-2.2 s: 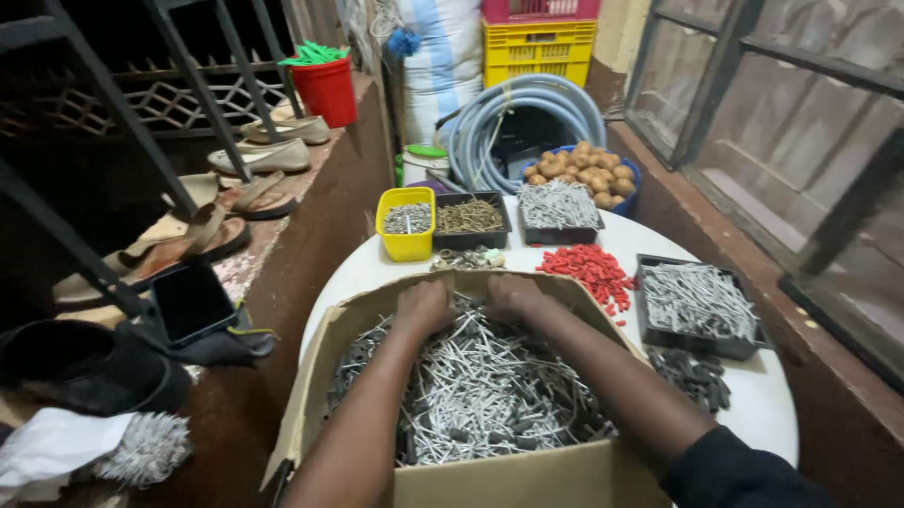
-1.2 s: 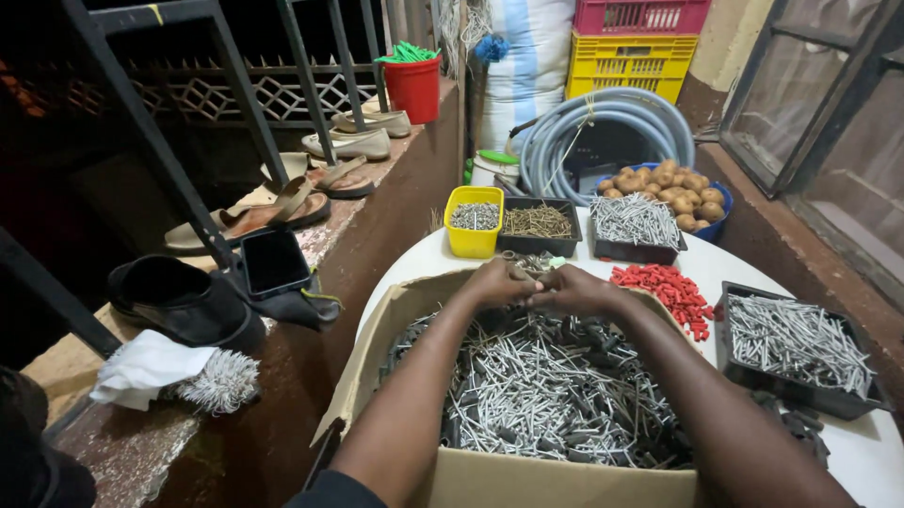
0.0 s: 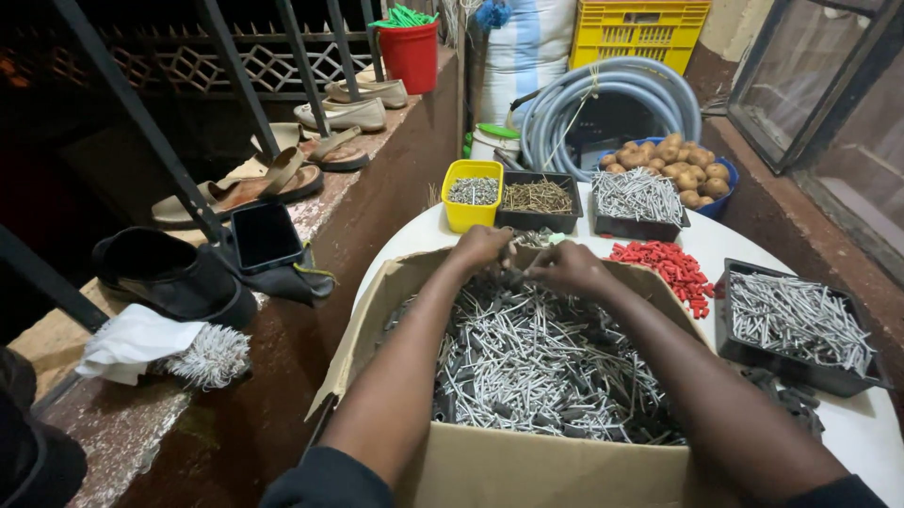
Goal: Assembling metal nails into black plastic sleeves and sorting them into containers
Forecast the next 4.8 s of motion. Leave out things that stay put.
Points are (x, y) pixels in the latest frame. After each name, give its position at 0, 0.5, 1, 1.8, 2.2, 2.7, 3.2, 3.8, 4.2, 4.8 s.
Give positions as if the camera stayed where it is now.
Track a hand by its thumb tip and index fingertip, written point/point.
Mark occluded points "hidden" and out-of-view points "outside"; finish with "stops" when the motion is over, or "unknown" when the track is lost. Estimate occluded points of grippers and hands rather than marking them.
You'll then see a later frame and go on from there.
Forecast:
handful of black plastic sleeves: hidden hidden (564, 247) (492, 240) (492, 248) (521, 247) (524, 244) (490, 223) (490, 239) hidden
left hand: (516, 232)/(514, 253) (510, 246)/(492, 242) (520, 266)/(515, 263) (503, 218)/(505, 231) (510, 223)/(509, 237) (531, 217)/(533, 230) (535, 221)/(531, 234) (500, 202)/(518, 206) (517, 212)/(517, 228) (502, 299)/(494, 281)
right hand: (524, 280)/(526, 281) (514, 291)/(518, 286) (552, 217)/(548, 240) (537, 290)/(534, 287) (533, 265)/(539, 280) (538, 220)/(527, 233) (524, 224)/(528, 236) (506, 275)/(506, 272) (502, 271)/(511, 277) (533, 245)/(526, 239)

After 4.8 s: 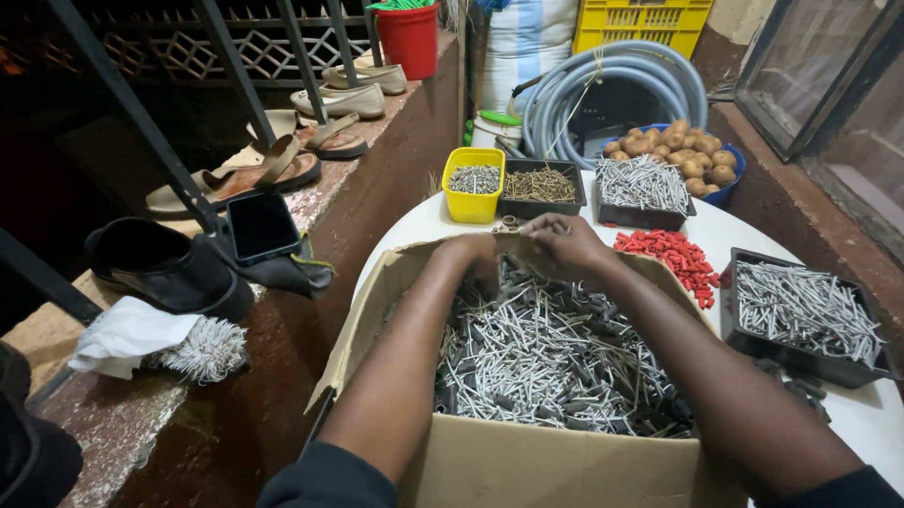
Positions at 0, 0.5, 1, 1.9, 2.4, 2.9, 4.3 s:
handful of black plastic sleeves: hidden hidden (509, 230) (862, 381) (809, 422) (804, 420) hidden
left hand: (497, 295)/(489, 276) (508, 222)/(497, 239) (508, 216)/(499, 232) (874, 414)/(864, 427) (828, 441)/(821, 438) (822, 435)/(813, 422) (534, 283)/(534, 275)
right hand: (528, 239)/(521, 234) (512, 293)/(523, 287) (520, 243)/(518, 243) (860, 344)/(837, 355) (846, 424)/(825, 406) (858, 436)/(834, 412) (575, 327)/(572, 309)

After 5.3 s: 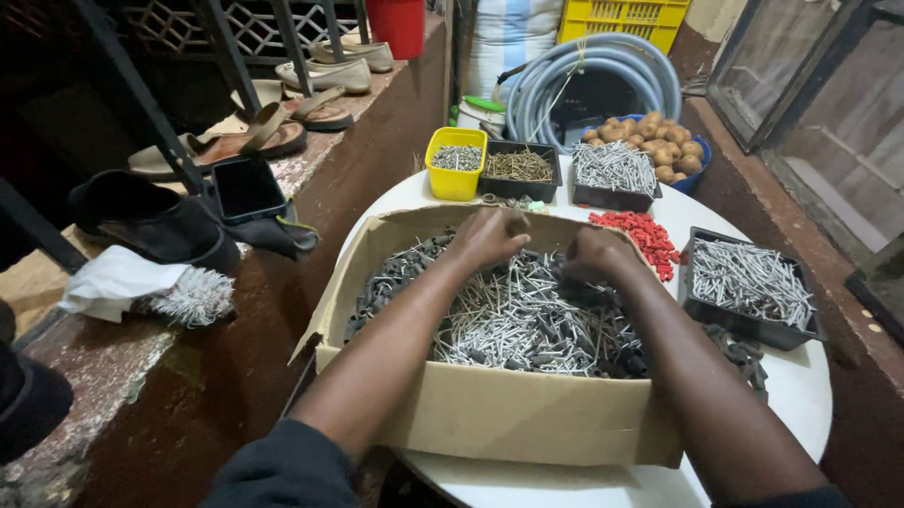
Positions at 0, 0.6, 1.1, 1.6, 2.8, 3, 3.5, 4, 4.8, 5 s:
handful of black plastic sleeves: hidden (553, 240) (510, 239) hidden (504, 225) (499, 223) (512, 245) (509, 241) (478, 227) hidden
left hand: (529, 242)/(529, 232) (544, 244)/(560, 230) (524, 200)/(534, 229) (502, 243)/(501, 245) (502, 209)/(511, 228) (508, 198)/(512, 219) (517, 235)/(511, 251) (510, 224)/(526, 240) (487, 201)/(494, 209) (494, 215)/(478, 218)
right hand: (562, 279)/(571, 271) (549, 213)/(555, 219) (556, 232)/(551, 220) (586, 270)/(592, 257) (539, 263)/(544, 260) (536, 265)/(539, 263) (538, 240)/(531, 243) (522, 241)/(526, 229) (544, 266)/(544, 260) (540, 269)/(531, 250)

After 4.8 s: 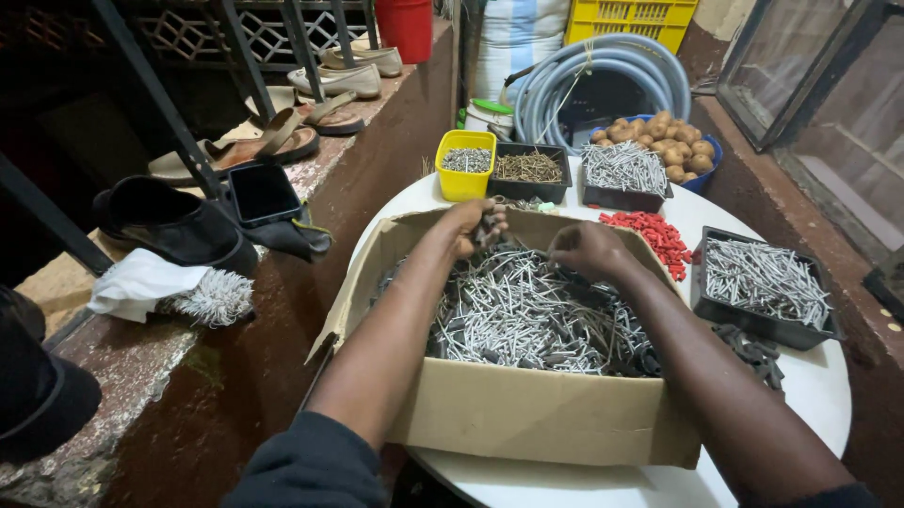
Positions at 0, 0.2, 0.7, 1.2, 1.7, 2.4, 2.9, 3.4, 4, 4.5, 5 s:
handful of black plastic sleeves: (484, 227) hidden hidden hidden hidden hidden (477, 218) hidden hidden (471, 195) (463, 202)
left hand: (493, 201)/(501, 209) (501, 215)/(485, 218) (500, 236)/(493, 232) (512, 190)/(505, 206) (494, 199)/(490, 212) (480, 260)/(468, 240) (492, 203)/(486, 214) (490, 229)/(474, 217) (485, 219)/(468, 215) (485, 178)/(489, 190) (484, 178)/(480, 189)
right hand: (551, 265)/(551, 259) (547, 268)/(538, 249) (554, 258)/(546, 247) (537, 250)/(541, 245) (548, 260)/(543, 249) (519, 250)/(513, 251) (509, 240)/(512, 238) (525, 218)/(511, 226) (482, 254)/(496, 255) (507, 195)/(506, 211) (484, 242)/(491, 237)

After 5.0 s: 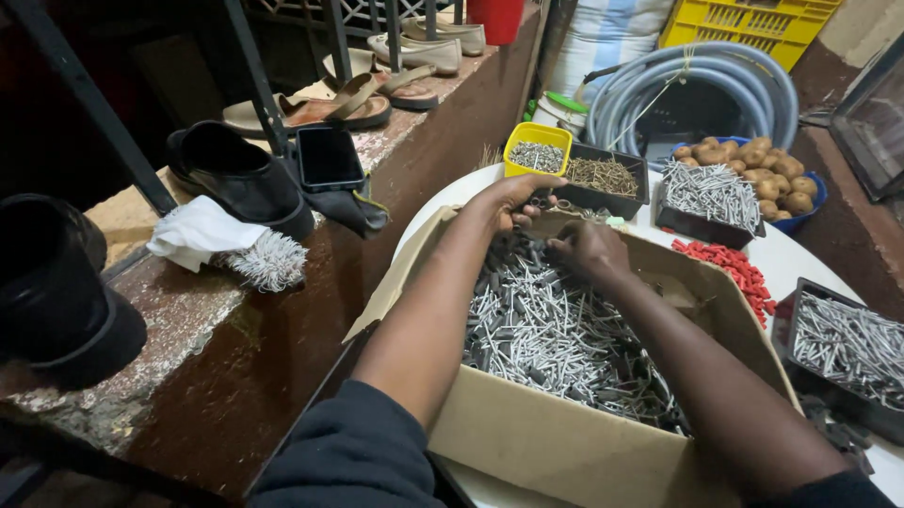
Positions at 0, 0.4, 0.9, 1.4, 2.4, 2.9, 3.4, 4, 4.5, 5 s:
handful of black plastic sleeves: (534, 200) (535, 193) (558, 213) (631, 187) (845, 414) (838, 465) hidden hidden hidden hidden
left hand: (563, 179)/(556, 190) (552, 174)/(549, 185) (571, 179)/(575, 210) (601, 159)/(621, 176) (825, 402)/(829, 392) (803, 389)/(798, 391) outside/(875, 398) (664, 212)/(641, 219) (532, 244)/(525, 242) (526, 243)/(523, 246)
right hand: (546, 246)/(554, 242) (544, 240)/(550, 239) (563, 203)/(566, 206) (659, 148)/(632, 165) (833, 396)/(818, 380) outside (883, 417)/(860, 411) (704, 233)/(703, 220) (523, 253)/(524, 233) (532, 256)/(528, 232)

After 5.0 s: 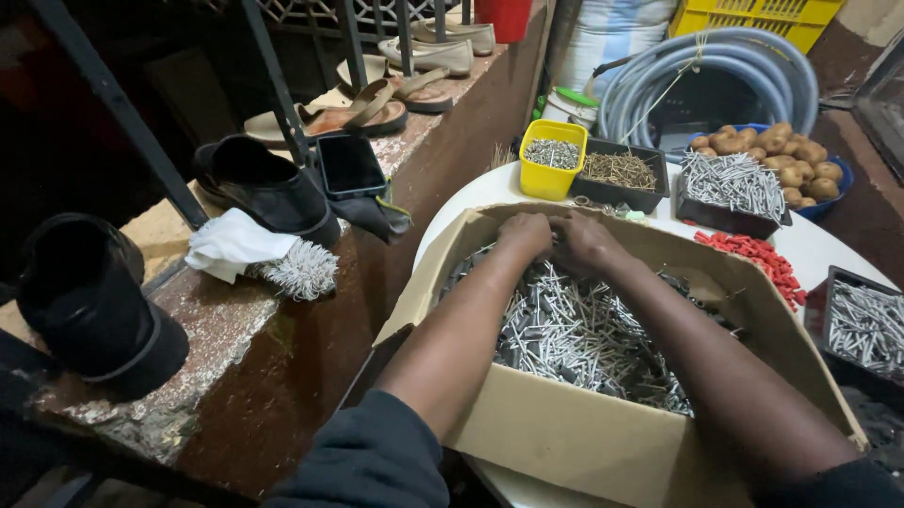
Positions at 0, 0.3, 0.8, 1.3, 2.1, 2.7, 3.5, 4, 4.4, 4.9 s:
handful of black plastic sleeves: hidden (554, 241) (568, 221) (545, 221) (557, 246) (564, 238) (574, 225) (570, 228) (551, 228) (553, 204)
left hand: (544, 239)/(541, 242) (532, 235)/(531, 233) (562, 194)/(541, 205) (559, 182)/(564, 204) (537, 236)/(534, 237) (534, 238)/(527, 223) (548, 213)/(529, 207) (569, 223)/(569, 225) (558, 202)/(563, 213) (571, 179)/(575, 191)
right hand: (551, 252)/(546, 227) (549, 254)/(545, 240) (573, 219)/(572, 208) (565, 196)/(561, 200) (554, 268)/(552, 252) (545, 252)/(538, 238) (569, 205)/(565, 208) (577, 203)/(572, 212) (550, 202)/(558, 202) (556, 176)/(554, 169)

